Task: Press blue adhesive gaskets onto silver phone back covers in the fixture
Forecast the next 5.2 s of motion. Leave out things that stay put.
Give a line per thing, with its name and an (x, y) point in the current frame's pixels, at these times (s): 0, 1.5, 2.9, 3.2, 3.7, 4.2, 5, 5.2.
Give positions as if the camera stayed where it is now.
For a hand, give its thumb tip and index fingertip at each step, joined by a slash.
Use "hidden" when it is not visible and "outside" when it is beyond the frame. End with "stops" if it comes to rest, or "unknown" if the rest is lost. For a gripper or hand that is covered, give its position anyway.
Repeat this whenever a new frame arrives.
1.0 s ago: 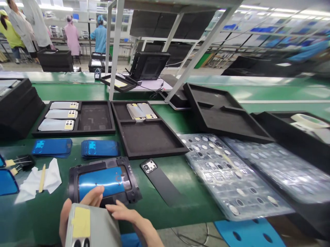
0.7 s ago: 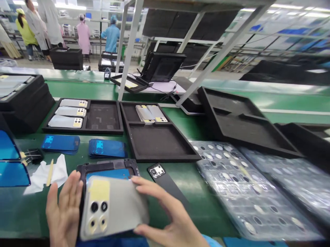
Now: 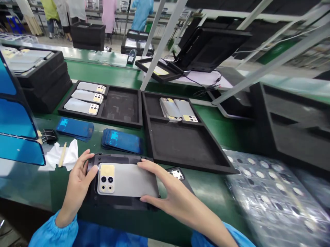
silver phone back cover: (127, 180) (123, 179) (123, 177) (124, 177) (124, 178) (123, 177) stops
left hand: (96, 164)/(93, 156) (99, 171)/(94, 160) (101, 170)/(94, 165) (101, 170)/(94, 167) (101, 170)/(95, 166) (101, 170)/(94, 165) (100, 169)/(92, 163) (98, 173)/(93, 169)
right hand: (146, 193)/(137, 166) (141, 193)/(131, 163) (142, 182)/(146, 168) (137, 207)/(147, 185) (101, 189)/(112, 169) (142, 179)/(141, 164) (106, 179)/(111, 165) (123, 172)/(124, 163)

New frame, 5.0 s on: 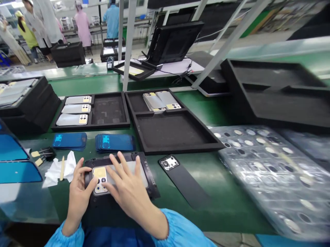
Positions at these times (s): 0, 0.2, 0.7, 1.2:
silver phone back cover: (119, 178) (117, 180) (117, 181) (121, 164)
left hand: (96, 176)/(90, 172) (94, 180)/(91, 177) (99, 190)/(99, 188) (86, 179)/(65, 161)
right hand: (103, 184)/(106, 170) (117, 174)/(119, 166) (121, 164)/(122, 168) (134, 163)/(136, 163)

